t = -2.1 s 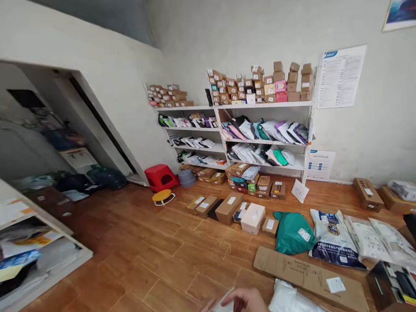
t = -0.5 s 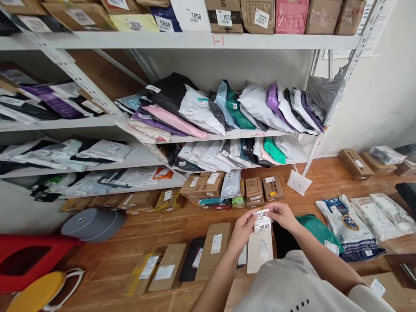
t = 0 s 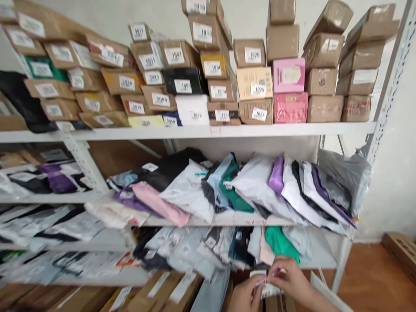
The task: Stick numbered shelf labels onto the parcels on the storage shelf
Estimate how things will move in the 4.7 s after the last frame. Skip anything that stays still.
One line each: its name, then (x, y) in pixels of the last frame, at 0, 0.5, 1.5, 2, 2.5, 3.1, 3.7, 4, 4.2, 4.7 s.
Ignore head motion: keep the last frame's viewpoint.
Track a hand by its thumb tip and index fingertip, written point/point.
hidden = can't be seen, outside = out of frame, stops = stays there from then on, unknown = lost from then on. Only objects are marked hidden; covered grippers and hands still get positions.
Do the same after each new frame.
short strip of numbered labels: (261, 284) (278, 199) (257, 125) (274, 133) (270, 136) (266, 131) (268, 124) (266, 121) stops
white label 2001: outside (276, 191) (280, 114) (277, 110) stops
white label 2002: (265, 293) (277, 201) (258, 124) (273, 124) (272, 125) (268, 118) (285, 79) (281, 81) stops
white label 2003: hidden hidden (252, 131) (273, 137) (269, 135) (265, 129) (272, 111) (267, 107) (268, 109) (267, 97)
left hand: (266, 282)/(270, 282) (274, 187)/(272, 200) (255, 111)/(255, 116) (275, 126)/(275, 129) (271, 118)/(268, 128) (271, 116)/(267, 118) (269, 115)/(267, 124) (265, 111)/(267, 120) (267, 109)/(268, 110) (272, 113)/(269, 115)
right hand: (265, 279)/(267, 281) (280, 193)/(278, 195) (281, 114)/(283, 111) (274, 127)/(275, 124) (273, 123)/(276, 123) (270, 114)/(271, 117) (284, 82)/(289, 66) (268, 101)/(269, 104) (265, 109)/(270, 109) (272, 89)/(273, 91)

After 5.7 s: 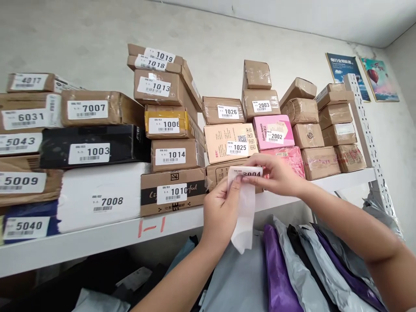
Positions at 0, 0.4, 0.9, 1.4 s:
short strip of numbered labels: (244, 206) (242, 203) (243, 209) (246, 217)
left hand: (245, 175)/(246, 185) (242, 173)/(237, 188) (241, 176)/(240, 171) (239, 176)/(238, 184)
right hand: (241, 174)/(240, 170) (244, 166)/(247, 163) (241, 178)/(244, 172) (241, 185)/(247, 177)

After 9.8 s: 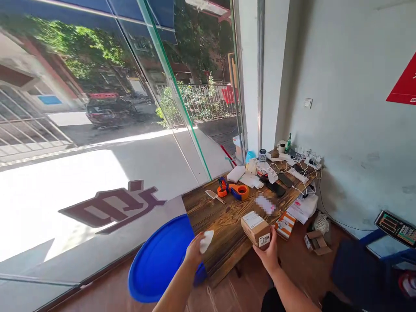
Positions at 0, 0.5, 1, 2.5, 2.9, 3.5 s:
small brown cardboard box: (256, 229) (250, 204) stops
smartphone: (265, 205) (263, 202) (261, 193) (250, 217) (251, 219) (253, 213)
right hand: (255, 246)/(271, 229) (267, 217)/(268, 204) (264, 210)/(263, 197) (254, 211)/(249, 216) (258, 208)/(252, 215) (258, 203)/(254, 210)

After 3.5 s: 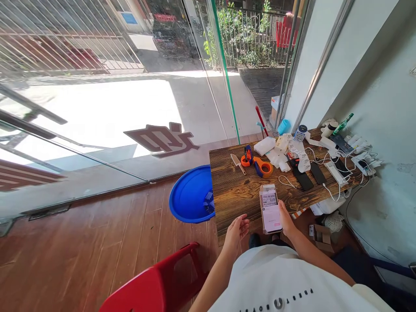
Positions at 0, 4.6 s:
smartphone: (271, 212) (291, 188)
long strip of numbered labels: (301, 155) (291, 157)
left hand: (243, 217)/(246, 215) (288, 186)/(281, 186)
right hand: (280, 202)/(272, 202) (293, 174)/(291, 173)

